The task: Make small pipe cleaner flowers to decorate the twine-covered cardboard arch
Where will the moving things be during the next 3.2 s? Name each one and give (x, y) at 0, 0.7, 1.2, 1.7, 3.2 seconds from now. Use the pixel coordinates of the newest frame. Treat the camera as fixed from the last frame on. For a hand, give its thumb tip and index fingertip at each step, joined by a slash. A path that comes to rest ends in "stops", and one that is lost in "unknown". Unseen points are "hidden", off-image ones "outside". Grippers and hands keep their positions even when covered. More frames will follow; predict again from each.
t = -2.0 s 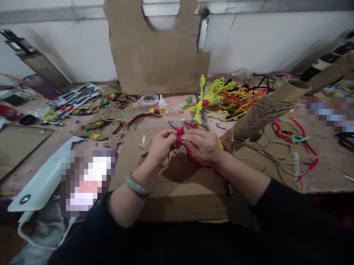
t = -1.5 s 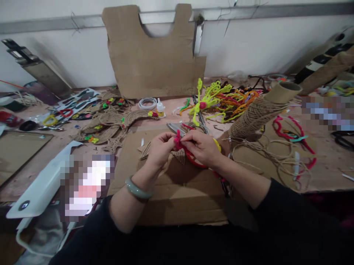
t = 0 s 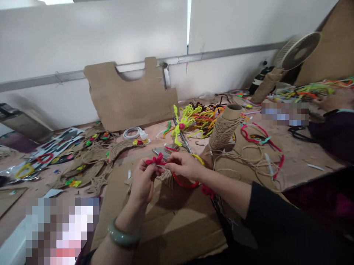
left hand: (161, 161)/(155, 162) (164, 161)/(165, 166) (157, 159)/(157, 161) (154, 156)/(155, 159) (163, 162)/(159, 164)
right hand: (167, 162)/(170, 164) (169, 164)/(167, 167) (168, 164)/(167, 165) (169, 162)/(167, 163) (180, 154)/(178, 153)

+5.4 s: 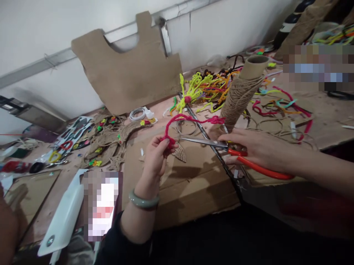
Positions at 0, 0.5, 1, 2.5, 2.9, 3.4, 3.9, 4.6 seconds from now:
pink pipe cleaner: (168, 139) (168, 140) (173, 143) (175, 145) (179, 144) (186, 140) (192, 134) (174, 138)
scissors with orange and yellow handles: (230, 149) (222, 150) hidden (208, 145) (205, 146) (213, 146) stops
left hand: (170, 139)/(167, 139) (174, 141)/(170, 142) (177, 142)/(173, 143) (179, 142)/(176, 144) (179, 142)/(178, 141) (183, 143)/(183, 144) (180, 143)/(175, 145) (155, 133)/(154, 137)
right hand: (225, 158)/(217, 143) (215, 160)/(210, 145) unknown

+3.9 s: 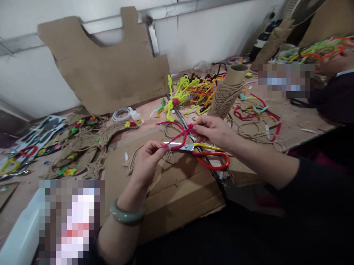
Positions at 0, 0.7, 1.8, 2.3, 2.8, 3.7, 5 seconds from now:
pink pipe cleaner: (180, 137) (161, 141) (173, 160) (177, 164) (184, 151) (165, 144) (150, 140)
left hand: (168, 146)/(162, 149) (140, 136)/(139, 140) (170, 145)/(169, 148) (181, 152)/(179, 156) (174, 148)/(173, 143) (158, 143)/(162, 140) (133, 137)/(138, 136)
right hand: (190, 128)/(193, 131) (203, 132)/(207, 136) (170, 145)/(171, 148) (179, 126)/(183, 131) (172, 139)/(176, 139) (173, 147)/(175, 152) (194, 144)/(198, 149)

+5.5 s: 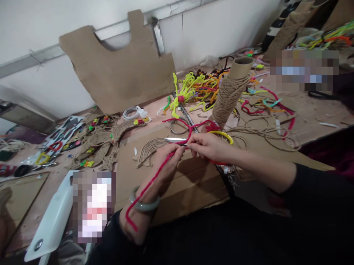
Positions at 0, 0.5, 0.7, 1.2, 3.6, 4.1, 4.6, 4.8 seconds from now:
pink pipe cleaner: (153, 179) (142, 174) (140, 170) (140, 168) (161, 186) (156, 183) (161, 136) (165, 134)
scissors with orange and yellow handles: (205, 144) (204, 141) (204, 140) (223, 145) (198, 141) (197, 135) (211, 131) (211, 131)
left hand: (183, 147)/(184, 154) (172, 139)/(174, 148) (164, 137)/(168, 144) (159, 135)/(163, 141) (197, 165)/(198, 173) (194, 163)/(195, 169) (189, 156)/(188, 155) (150, 130)/(153, 129)

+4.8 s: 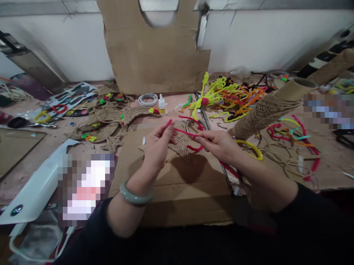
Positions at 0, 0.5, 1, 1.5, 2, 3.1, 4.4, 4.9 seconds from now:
pink pipe cleaner: (187, 133) (196, 140) (196, 143) (191, 139) (195, 145) (191, 140) stops
left hand: (174, 124)/(176, 124) (195, 138)/(194, 142) (199, 144)/(197, 148) (192, 141)/(189, 136) (194, 146)/(194, 145) (190, 141)/(191, 142) stops
right hand: (195, 137)/(193, 143) (199, 135)/(194, 135) (195, 138)/(192, 143) (194, 144)/(186, 142) (193, 147)/(190, 152) (192, 140)/(192, 145) (195, 141)/(193, 144) (196, 141)/(191, 142)

